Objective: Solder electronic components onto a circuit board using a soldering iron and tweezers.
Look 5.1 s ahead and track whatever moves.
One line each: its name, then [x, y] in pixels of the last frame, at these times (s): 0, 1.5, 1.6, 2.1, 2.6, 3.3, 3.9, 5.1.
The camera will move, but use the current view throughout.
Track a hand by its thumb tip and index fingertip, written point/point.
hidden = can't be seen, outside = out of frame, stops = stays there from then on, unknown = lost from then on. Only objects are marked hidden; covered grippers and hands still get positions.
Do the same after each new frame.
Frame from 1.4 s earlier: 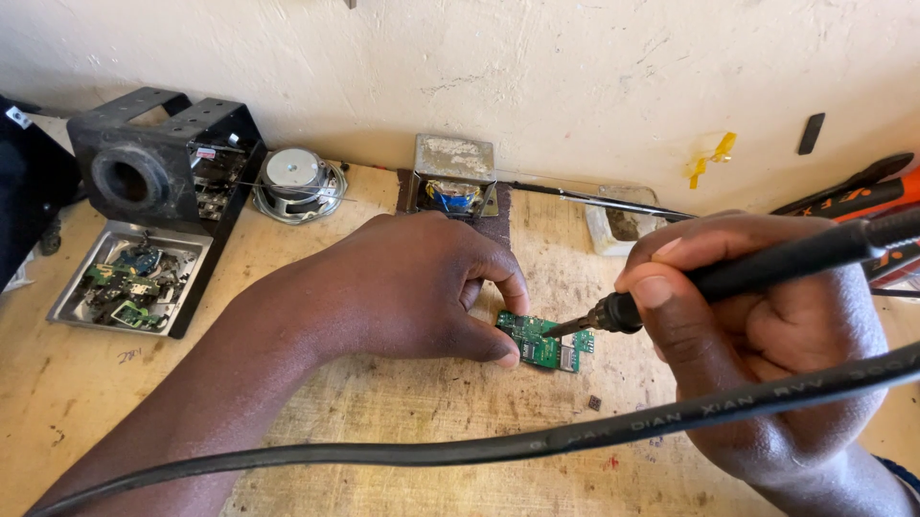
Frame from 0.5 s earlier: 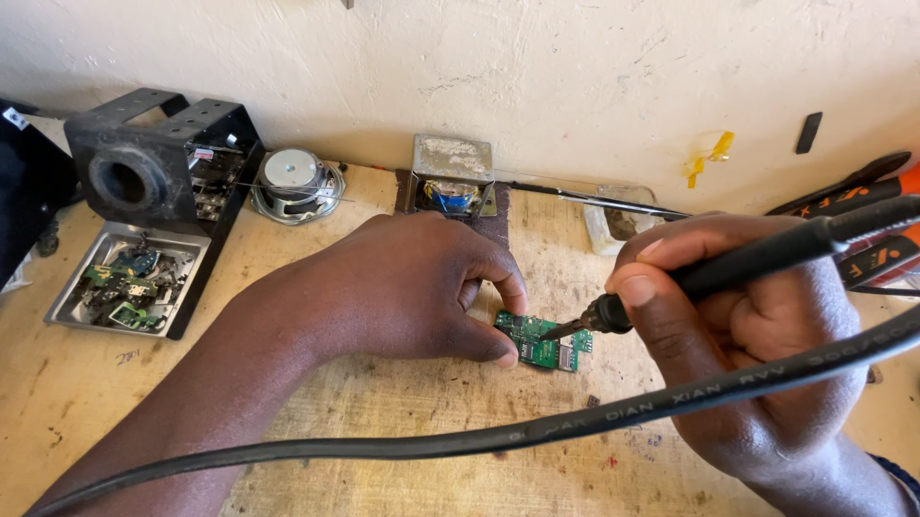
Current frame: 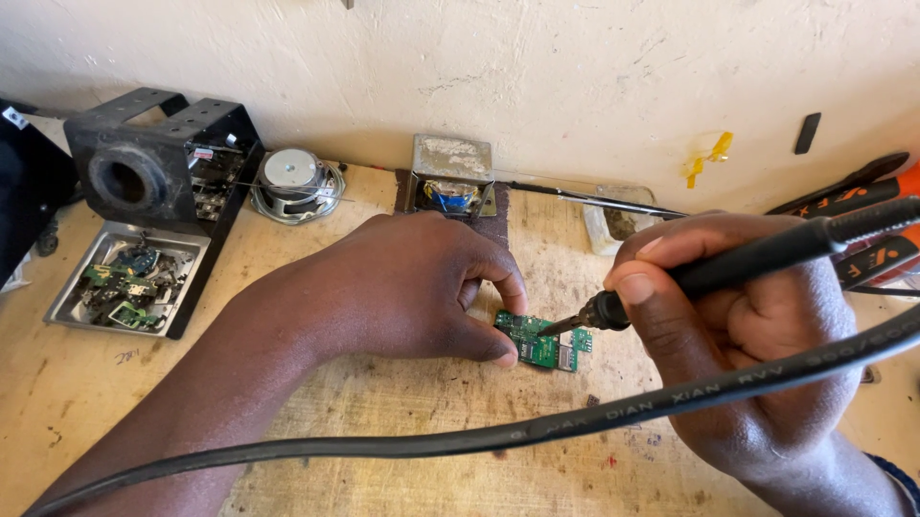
black soldering iron: [719, 271] [632, 167] [611, 178] [772, 139] [738, 240] [708, 271] [700, 271] [697, 275]
left hand: [509, 355]/[512, 328] [428, 237]/[448, 243] [421, 238]/[446, 248] [465, 266]/[481, 272] [507, 351]/[513, 315] [507, 350]/[510, 334] stops
right hand: [636, 273]/[667, 251] [576, 170]/[594, 165] [557, 179]/[568, 193] [683, 140]/[706, 142] [678, 235]/[700, 228] [623, 273]/[664, 255] [616, 277]/[654, 256] [613, 285]/[645, 259]

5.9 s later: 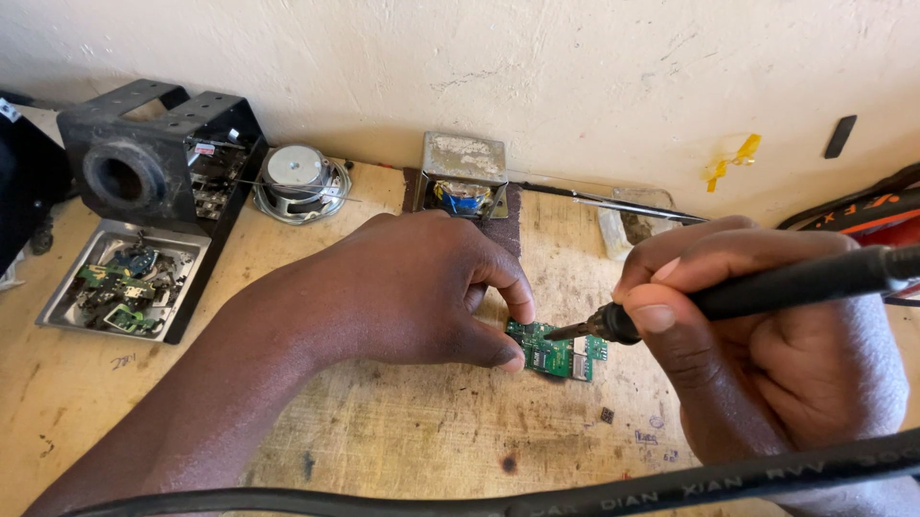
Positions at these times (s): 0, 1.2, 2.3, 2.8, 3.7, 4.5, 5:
black soldering iron: [740, 294] [730, 293] [732, 292] [763, 296] [670, 191] [781, 236] [750, 273]
left hand: [517, 362]/[519, 340] [518, 364]/[518, 340] [518, 363]/[518, 342] [517, 364]/[520, 341] [448, 240]/[476, 251] [521, 366]/[534, 321] [520, 366]/[525, 338]
right hand: [645, 294]/[688, 277] [633, 299]/[673, 276] [637, 300]/[673, 274] [674, 285]/[714, 267] [614, 188]/[637, 176] [695, 242]/[721, 229] [659, 280]/[682, 261]

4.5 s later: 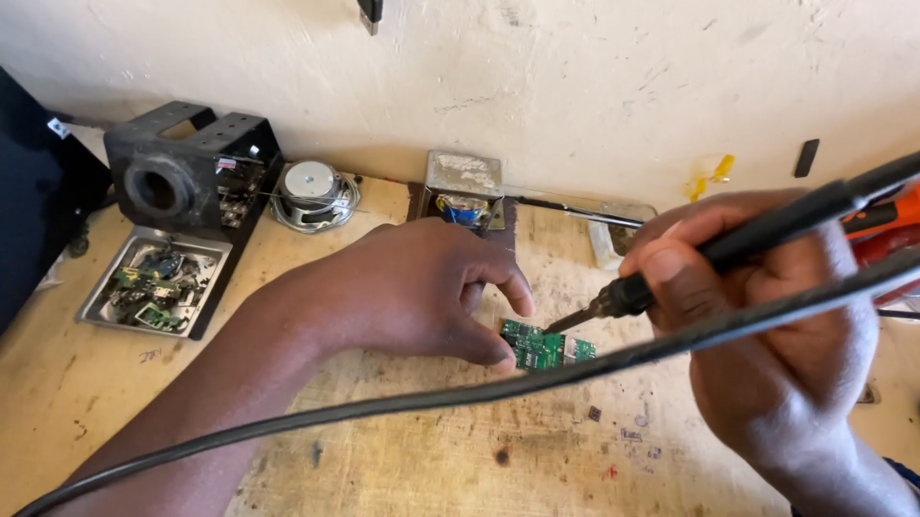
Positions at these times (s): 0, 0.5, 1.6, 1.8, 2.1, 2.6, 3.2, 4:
black soldering iron: [733, 247] [706, 278] [700, 283] stops
left hand: [511, 364]/[525, 324] [510, 365]/[516, 341] stops
right hand: [661, 252]/[684, 241] [629, 285]/[649, 268] [615, 294]/[643, 274] [615, 295]/[642, 274] [615, 295]/[641, 277] [614, 296]/[641, 276] [623, 298]/[650, 278] [615, 300]/[643, 279]

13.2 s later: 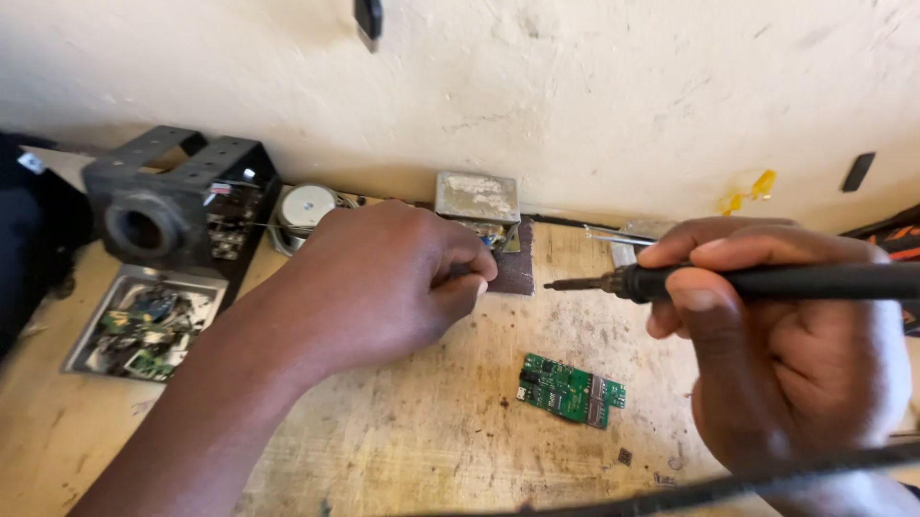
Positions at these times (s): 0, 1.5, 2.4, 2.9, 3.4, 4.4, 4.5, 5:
black soldering iron: [747, 283] [782, 321] [773, 328] [779, 326] [829, 259] [833, 264] [810, 272] [806, 290]
left hand: [484, 286]/[496, 288] [539, 399]/[542, 374] [537, 400]/[541, 372] [540, 399]/[541, 375] [542, 344]/[539, 355] [534, 457]/[525, 383] [536, 463]/[524, 389] [515, 404]/[516, 365]
right hand: [693, 271]/[716, 257] [710, 340]/[722, 314] [703, 351]/[710, 317] [713, 347]/[722, 313] [791, 249]/[782, 236] [745, 303]/[800, 241] [727, 315]/[769, 250] [717, 316]/[768, 272]

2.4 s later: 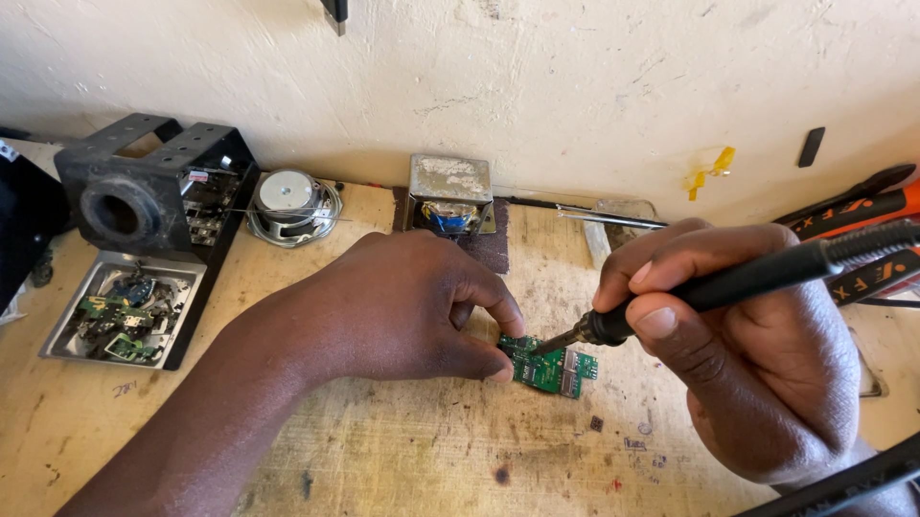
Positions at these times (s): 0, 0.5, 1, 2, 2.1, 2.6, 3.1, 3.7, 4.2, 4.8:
black soldering iron: [714, 289] [720, 287] [767, 224] [767, 226] [748, 235] [743, 251] [790, 197] [458, 42] [175, 155] outside
small green circuit board: [546, 368] [547, 368] [544, 368] [529, 366] [528, 365] [530, 363] [545, 372] [552, 392] [552, 392] hidden
left hand: [508, 372]/[513, 347] [510, 371]/[513, 350] [512, 319]/[510, 331] [505, 425]/[498, 358] [507, 432]/[497, 363] [487, 377]/[489, 341] [525, 396]/[516, 349] [589, 364]/[516, 356] [523, 307]/[503, 314] [519, 301]/[441, 325]
right hand: [653, 313]/[660, 282] [662, 309]/[671, 278] [733, 215]/[726, 204] [692, 267]/[737, 205] [676, 279]/[711, 216] [667, 280]/[709, 235] [703, 207]/[759, 180] [381, 74]/[427, 47] [109, 181]/[121, 186] outside

